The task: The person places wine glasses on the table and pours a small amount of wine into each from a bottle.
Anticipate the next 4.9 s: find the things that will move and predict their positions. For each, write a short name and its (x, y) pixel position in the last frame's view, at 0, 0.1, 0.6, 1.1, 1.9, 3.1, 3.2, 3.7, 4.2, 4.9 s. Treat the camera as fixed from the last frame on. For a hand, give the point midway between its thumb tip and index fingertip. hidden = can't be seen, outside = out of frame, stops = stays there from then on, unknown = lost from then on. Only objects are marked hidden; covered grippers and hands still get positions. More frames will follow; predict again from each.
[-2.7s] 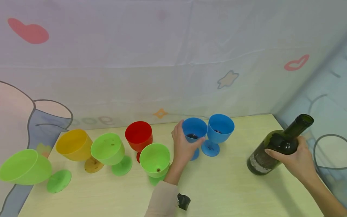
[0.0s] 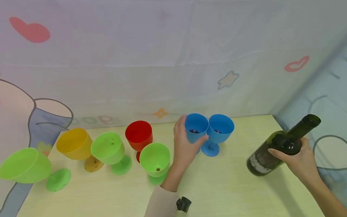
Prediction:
left hand: (193, 124) (194, 124) (194, 129) (193, 134) (171, 144) (156, 153) stops

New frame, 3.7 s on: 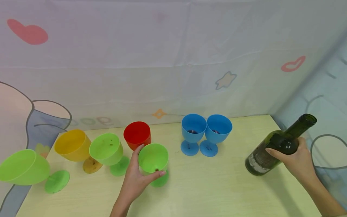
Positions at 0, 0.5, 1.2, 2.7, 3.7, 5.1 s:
dark green wine bottle: (277, 147) (277, 147) (277, 148) (265, 150) (259, 150) (248, 149)
green plastic wine glass: (154, 163) (154, 163) (154, 163) (174, 159) (178, 158) (185, 157)
left hand: (154, 153) (154, 154) (155, 154) (174, 150) (177, 151) (183, 151)
right hand: (273, 142) (273, 141) (272, 141) (259, 144) (253, 147) (235, 147)

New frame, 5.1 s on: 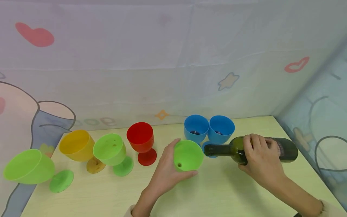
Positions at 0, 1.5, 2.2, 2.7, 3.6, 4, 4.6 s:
dark green wine bottle: (251, 150) (258, 143) (259, 141) stops
green plastic wine glass: (188, 158) (192, 159) stops
left hand: (186, 151) (190, 153) stops
right hand: (238, 148) (238, 145) (240, 143) (241, 142) stops

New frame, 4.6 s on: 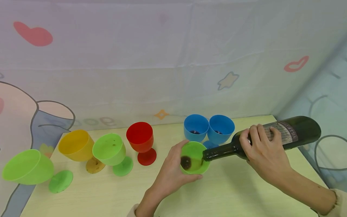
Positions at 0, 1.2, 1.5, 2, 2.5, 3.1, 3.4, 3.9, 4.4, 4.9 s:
dark green wine bottle: (261, 140) (260, 140) (260, 140) (259, 142) (257, 147) (254, 153) (255, 151) (253, 145) (263, 147) (266, 146)
green plastic wine glass: (195, 159) (195, 160) (195, 160) (195, 159) (195, 160) (194, 159) (192, 160) (187, 161) (181, 162) (179, 160)
left hand: (192, 154) (192, 155) (193, 155) (193, 155) (193, 154) (191, 153) (190, 153) (185, 154) (180, 154) (178, 152)
right hand: (241, 139) (241, 140) (241, 140) (240, 143) (239, 148) (240, 151) (242, 150) (249, 146) (255, 141) (260, 139)

